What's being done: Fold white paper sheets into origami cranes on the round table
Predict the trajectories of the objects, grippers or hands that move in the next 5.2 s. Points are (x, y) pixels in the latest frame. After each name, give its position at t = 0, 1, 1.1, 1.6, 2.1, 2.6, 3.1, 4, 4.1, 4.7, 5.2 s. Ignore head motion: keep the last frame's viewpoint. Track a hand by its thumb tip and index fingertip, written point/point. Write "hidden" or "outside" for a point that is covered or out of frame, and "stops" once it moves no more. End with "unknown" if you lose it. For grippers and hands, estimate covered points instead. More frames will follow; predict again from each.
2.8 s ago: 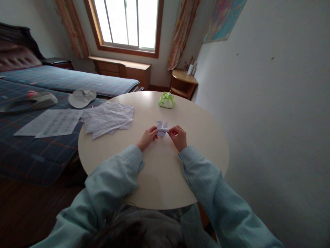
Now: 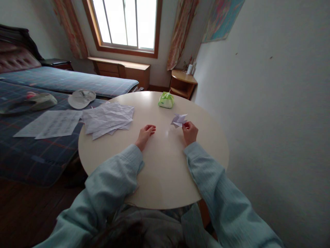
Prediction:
white origami crane: (178, 121) (207, 121) stops
creased white paper sheet: (113, 117) (113, 117) (113, 117) (113, 117) (113, 117) (113, 117) (112, 117) (162, 127) (163, 127) (158, 139) (158, 132)
left hand: (153, 127)/(155, 128) (153, 128)/(155, 128) (153, 128)/(155, 128) (148, 128)/(151, 127) (135, 126)/(133, 122) (135, 126)/(133, 122) (134, 126)/(128, 121) (158, 135)/(160, 129) (159, 135)/(160, 129) (152, 136)/(161, 136) (160, 139)/(160, 132)
right hand: (183, 124)/(182, 126) (210, 125)/(210, 125) (210, 125)/(210, 125) (215, 125)/(214, 122) (187, 129)/(185, 129) (187, 129)/(185, 129) (187, 129)/(185, 129) (187, 129)/(185, 129) (187, 129)/(186, 129) (184, 127)/(183, 127) (174, 129)/(179, 123)

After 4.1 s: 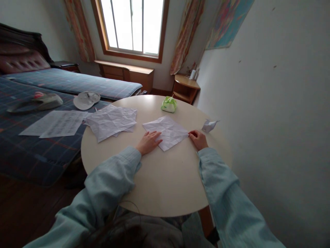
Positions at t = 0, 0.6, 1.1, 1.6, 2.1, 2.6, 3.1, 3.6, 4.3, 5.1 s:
creased white paper sheet: (166, 132) (160, 143) (161, 137) (162, 138) (163, 137) (163, 137) (163, 136) (164, 141) stops
left hand: (161, 140)/(162, 134) (155, 140)/(163, 140) (162, 144)/(163, 136) (163, 144)/(165, 137) (164, 144)/(165, 137) (160, 138)/(162, 132) (145, 133)/(143, 122) (147, 134)/(150, 133) (144, 133)/(150, 134) (144, 132)/(150, 135)
right hand: (190, 134)/(188, 135) (186, 132)/(185, 133) (177, 134)/(182, 128) (172, 139)/(176, 130) (174, 136)/(181, 123) (175, 139)/(176, 131) (177, 138)/(174, 135) (178, 137)/(177, 137) (183, 137)/(176, 137) (184, 137)/(176, 137)

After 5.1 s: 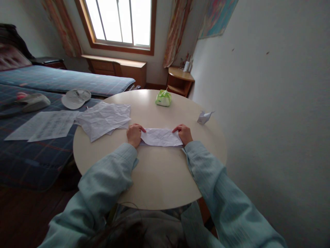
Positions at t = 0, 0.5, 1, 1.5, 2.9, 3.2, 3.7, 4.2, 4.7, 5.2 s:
creased white paper sheet: (161, 137) (161, 137) (161, 138) (161, 137) (158, 138) (160, 141) (159, 138) (157, 134) stops
left hand: (139, 129)/(145, 131) (140, 129)/(146, 131) (147, 126)/(146, 132) (151, 131)/(146, 131) (160, 140)/(161, 132) (160, 144)/(164, 137) (159, 140)/(160, 135) (159, 138)/(160, 131) (152, 132)/(156, 131) (152, 132)/(156, 130)
right hand: (179, 131)/(172, 131) (179, 132)/(172, 132) (172, 131)/(172, 131) (176, 131)/(171, 129) (167, 133)/(166, 128) (168, 132)/(168, 130) (170, 131)/(174, 124) (166, 133)/(172, 121) (164, 139)/(159, 140) (165, 141)/(160, 142)

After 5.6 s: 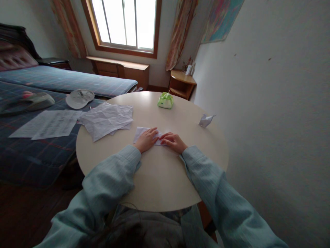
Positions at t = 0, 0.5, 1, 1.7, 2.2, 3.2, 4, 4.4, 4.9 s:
creased white paper sheet: (156, 137) (156, 137) (148, 134) (156, 137) (156, 137) (149, 126) (156, 131) (154, 135) (163, 139)
left hand: (158, 137)/(159, 133) (158, 137)/(159, 132) (152, 133)/(153, 129) (158, 137)/(160, 133) (158, 138)/(160, 131) (153, 127)/(154, 133) (151, 127)/(156, 127) (146, 128)/(141, 118) (151, 133)/(149, 133)
right hand: (163, 140)/(160, 144) (163, 139)/(159, 137) (167, 136)/(163, 136) (166, 137)/(163, 135) (165, 136)/(162, 134) (173, 129)/(168, 125) (163, 137)/(164, 135) (162, 143)/(163, 127) (170, 131)/(171, 128)

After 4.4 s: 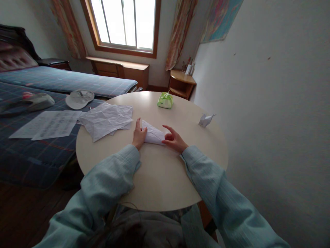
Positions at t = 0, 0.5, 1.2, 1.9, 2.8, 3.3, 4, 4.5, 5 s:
creased white paper sheet: (154, 135) (163, 138) (163, 139) (165, 138) (164, 135) (161, 138) stops
left hand: (146, 128)/(140, 118) (151, 132)/(149, 133) (152, 136)/(159, 132) (158, 138)/(161, 136) (159, 139)/(161, 135) (158, 137)/(159, 133) (158, 137)/(159, 130) (157, 137)/(159, 132) (158, 136)/(161, 135)
right hand: (162, 142)/(163, 126) (170, 131)/(171, 127) (169, 135)/(171, 130) (169, 134)/(176, 123) (172, 133)/(173, 124) (171, 137)/(167, 138) stops

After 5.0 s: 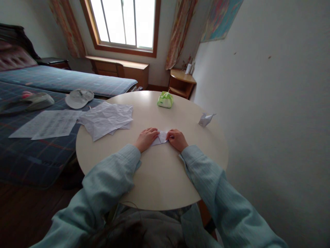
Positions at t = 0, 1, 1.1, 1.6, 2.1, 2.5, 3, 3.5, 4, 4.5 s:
left hand: (158, 136)/(161, 134) (161, 138)/(163, 133) (161, 138)/(162, 133) (157, 135)/(158, 131) (160, 140)/(159, 129) (159, 137)/(160, 129) (160, 137)/(161, 130) (157, 137)/(160, 130) (153, 132)/(158, 127) (157, 131)/(162, 128)
right hand: (171, 137)/(166, 140) (167, 136)/(160, 134) (167, 136)/(160, 134) (170, 134)/(165, 132) (169, 135)/(165, 132) (166, 136)/(164, 133) (168, 135)/(164, 134) (166, 134)/(162, 134) (166, 132)/(169, 125) (168, 132)/(163, 129)

